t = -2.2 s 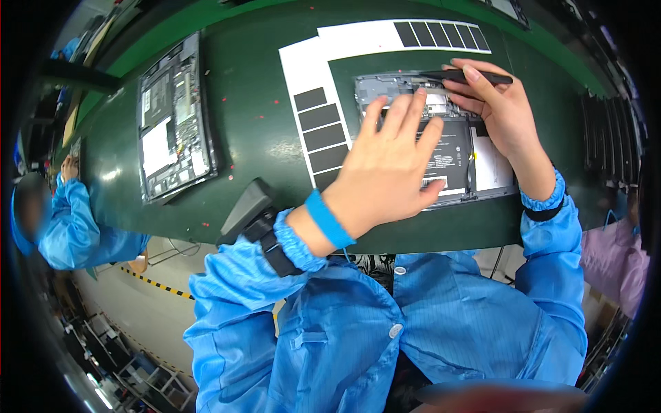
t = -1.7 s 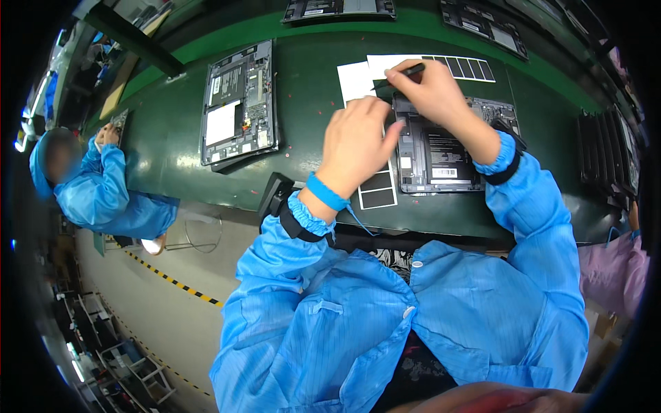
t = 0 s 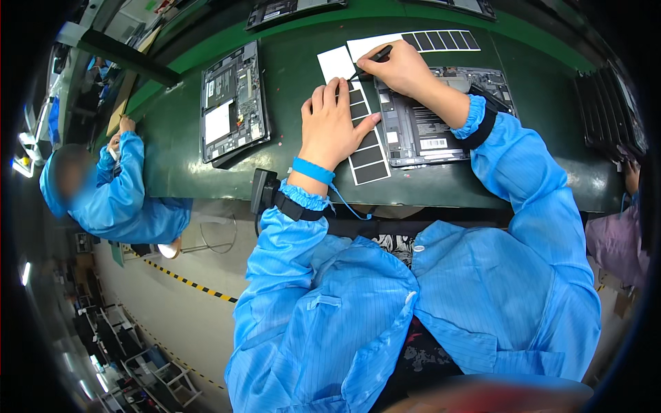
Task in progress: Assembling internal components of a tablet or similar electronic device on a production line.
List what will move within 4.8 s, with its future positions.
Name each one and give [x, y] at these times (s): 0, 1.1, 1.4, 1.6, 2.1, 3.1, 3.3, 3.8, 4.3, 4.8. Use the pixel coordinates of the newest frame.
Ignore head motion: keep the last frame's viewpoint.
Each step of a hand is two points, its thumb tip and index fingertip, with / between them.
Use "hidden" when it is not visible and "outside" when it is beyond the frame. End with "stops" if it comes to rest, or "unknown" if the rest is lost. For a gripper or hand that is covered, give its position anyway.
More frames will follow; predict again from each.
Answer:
black tweezers: [371, 62] [514, 77] [511, 81] [510, 82] [510, 83] hidden hidden hidden hidden hidden
open tablet chassis: [444, 117] [444, 117] [444, 117] [444, 117] [444, 117] [452, 115] [445, 99] [441, 73] [439, 56] outside
open tablet chassis: [294, 8] [294, 8] [294, 8] [294, 8] [294, 8] [294, 8] [294, 8] [294, 8] [265, 20] [208, 48]
small black sticker: [350, 86] [481, 79] [479, 87] [477, 86] [478, 85] hidden hidden hidden hidden hidden
left hand: [374, 116]/[342, 80] [486, 144]/[494, 115] [484, 145]/[495, 119] [483, 145]/[494, 120] [485, 143]/[496, 117] [413, 145]/[394, 122] [400, 134]/[371, 101] outside/[246, 0] [227, 30]/[226, 41] [153, 95]/[165, 92]
right hand: [361, 64]/[365, 62] [510, 72]/[501, 71] [508, 76]/[499, 77] [507, 77]/[499, 77] [506, 77]/[498, 77] [517, 109]/[515, 88] [514, 106]/[516, 82] [519, 86]/[520, 61] [511, 78]/[516, 63] outside

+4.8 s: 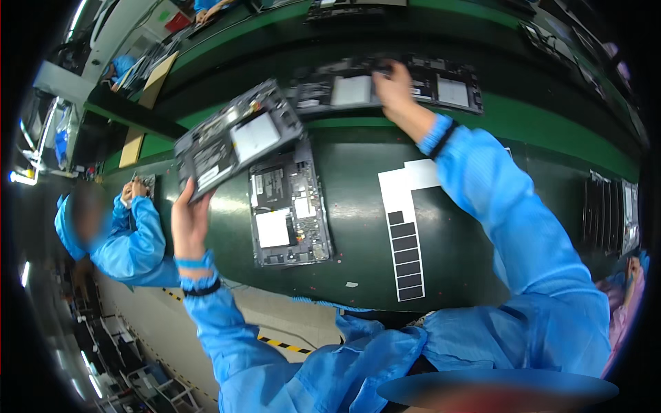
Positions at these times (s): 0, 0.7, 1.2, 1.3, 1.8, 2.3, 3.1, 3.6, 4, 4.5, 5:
black tweezers: hidden hidden hidden hidden hidden hidden [477, 134] [471, 139] [471, 139] [474, 138] [517, 193]
open tablet chassis: [341, 88] [269, 119] [269, 119] [269, 119] [269, 119] [269, 119] hidden hidden hidden hidden hidden
open tablet chassis: [239, 138] [286, 261] [385, 288] [431, 281] [477, 289] [475, 239] [463, 239] stops
open tablet chassis: [441, 85] [410, 77] [461, 74] [474, 67] [416, 208] [267, 199] [285, 213] stops
small black sticker: [450, 169] [450, 169] [450, 169] [450, 169] [450, 169] [450, 169] [450, 169] [450, 169] [450, 169] [453, 168] [497, 214]
left hand: [185, 185]/[195, 178] [238, 331]/[235, 312] [318, 320]/[321, 299] [372, 296]/[374, 274] [372, 272]/[384, 244] [228, 196]/[238, 190] [469, 184]/[452, 169] [462, 178]/[445, 152] [459, 175]/[445, 149] [460, 174]/[446, 150] [474, 189]/[461, 187]
right hand: [367, 76]/[374, 65] [445, 76]/[458, 68] [519, 67]/[524, 53] [540, 68]/[545, 53] [495, 176]/[498, 150] [497, 244]/[521, 224] [472, 129]/[464, 129] [465, 135]/[464, 136] [464, 137]/[464, 136] [468, 134]/[467, 130] [515, 189]/[508, 183]

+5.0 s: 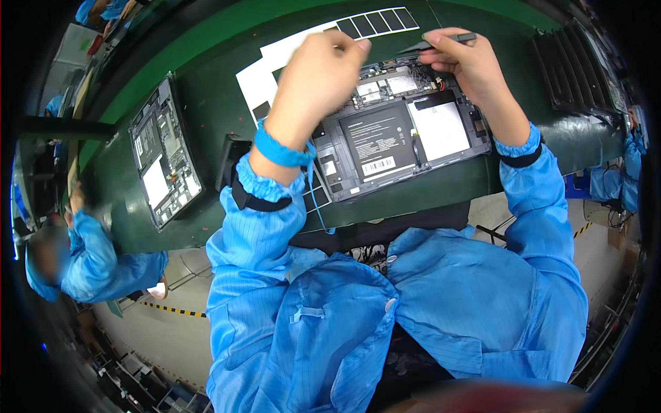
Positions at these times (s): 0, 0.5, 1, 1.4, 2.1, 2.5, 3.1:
black tweezers: [439, 42] [460, 39] [451, 48] [454, 46] [452, 53] [452, 55] [444, 57]
small black sticker: [404, 58] [420, 44] [420, 67] [420, 67] [407, 64] [412, 70] [405, 76]
left hand: [363, 42]/[352, 52] [388, 73]/[381, 70] [398, 80]/[389, 78] [396, 77]/[389, 77] [394, 61]/[395, 75] [395, 65]/[391, 73] [397, 70]/[390, 75]
right hand: [431, 35]/[423, 36] [461, 30]/[448, 32] [446, 42]/[442, 44] [450, 37]/[445, 41] [461, 48]/[446, 43] [456, 47]/[444, 49] [446, 51]/[437, 52]

